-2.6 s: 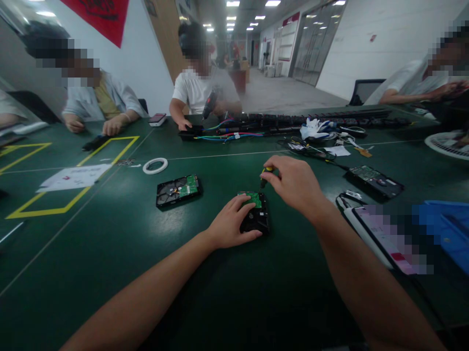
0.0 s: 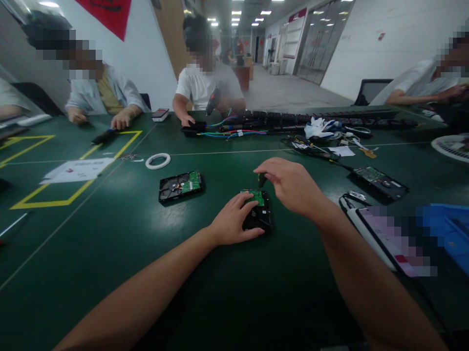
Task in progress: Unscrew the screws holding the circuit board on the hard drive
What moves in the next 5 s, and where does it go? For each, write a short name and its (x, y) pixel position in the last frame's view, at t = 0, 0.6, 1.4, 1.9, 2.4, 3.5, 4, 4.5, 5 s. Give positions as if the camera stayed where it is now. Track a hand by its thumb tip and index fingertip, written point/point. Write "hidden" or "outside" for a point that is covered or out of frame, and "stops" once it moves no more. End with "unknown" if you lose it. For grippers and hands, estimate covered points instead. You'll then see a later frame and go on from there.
right hand: (268, 173)/(253, 174) (261, 174)/(267, 174) (264, 171)/(259, 168) (269, 169)/(259, 167) (272, 173)/(255, 175) (269, 170)/(262, 167) (263, 173)/(265, 173) (261, 173)/(257, 170) (267, 171)/(258, 170)

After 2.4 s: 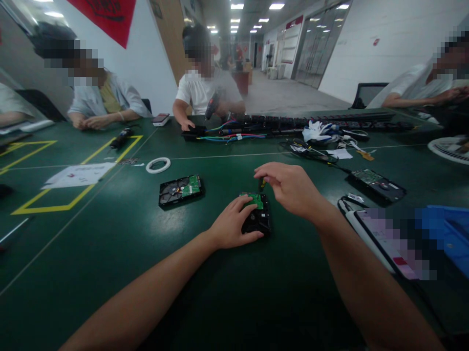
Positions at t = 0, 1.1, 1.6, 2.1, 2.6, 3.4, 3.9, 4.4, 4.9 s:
right hand: (269, 177)/(253, 179) (266, 174)/(260, 171) (260, 177)/(262, 176) (259, 177)/(255, 174) (264, 175)/(256, 174) (268, 174)/(257, 174) (258, 176)/(268, 178) (260, 176)/(265, 177) (268, 177)/(253, 178)

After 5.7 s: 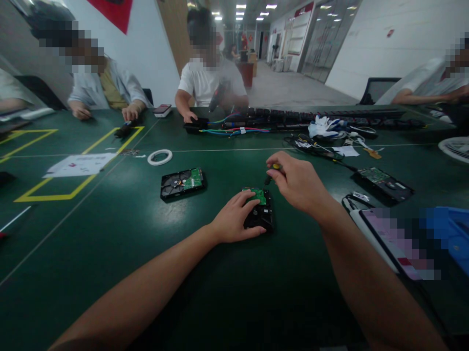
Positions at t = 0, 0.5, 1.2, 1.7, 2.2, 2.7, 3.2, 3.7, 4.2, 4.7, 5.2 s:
right hand: (271, 170)/(265, 165) (263, 175)/(273, 174) (272, 172)/(259, 165) (270, 171)/(260, 168) (262, 171)/(266, 168) (262, 166)/(265, 166) (266, 165)/(262, 166) (265, 163)/(264, 169) (267, 165)/(266, 170) (266, 167)/(258, 171) (263, 168)/(265, 169)

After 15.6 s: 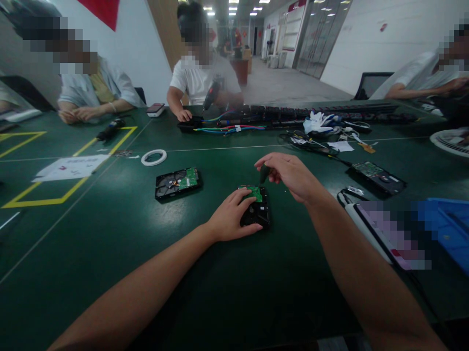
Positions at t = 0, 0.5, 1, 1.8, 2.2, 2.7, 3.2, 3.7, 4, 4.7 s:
right hand: (265, 161)/(257, 167) (263, 162)/(258, 165) (258, 164)/(257, 167) (255, 164)/(254, 169) (256, 163)/(260, 165) (261, 162)/(255, 164) (257, 157)/(258, 166) (252, 165)/(258, 167) (252, 166)/(249, 169) (261, 164)/(251, 168)

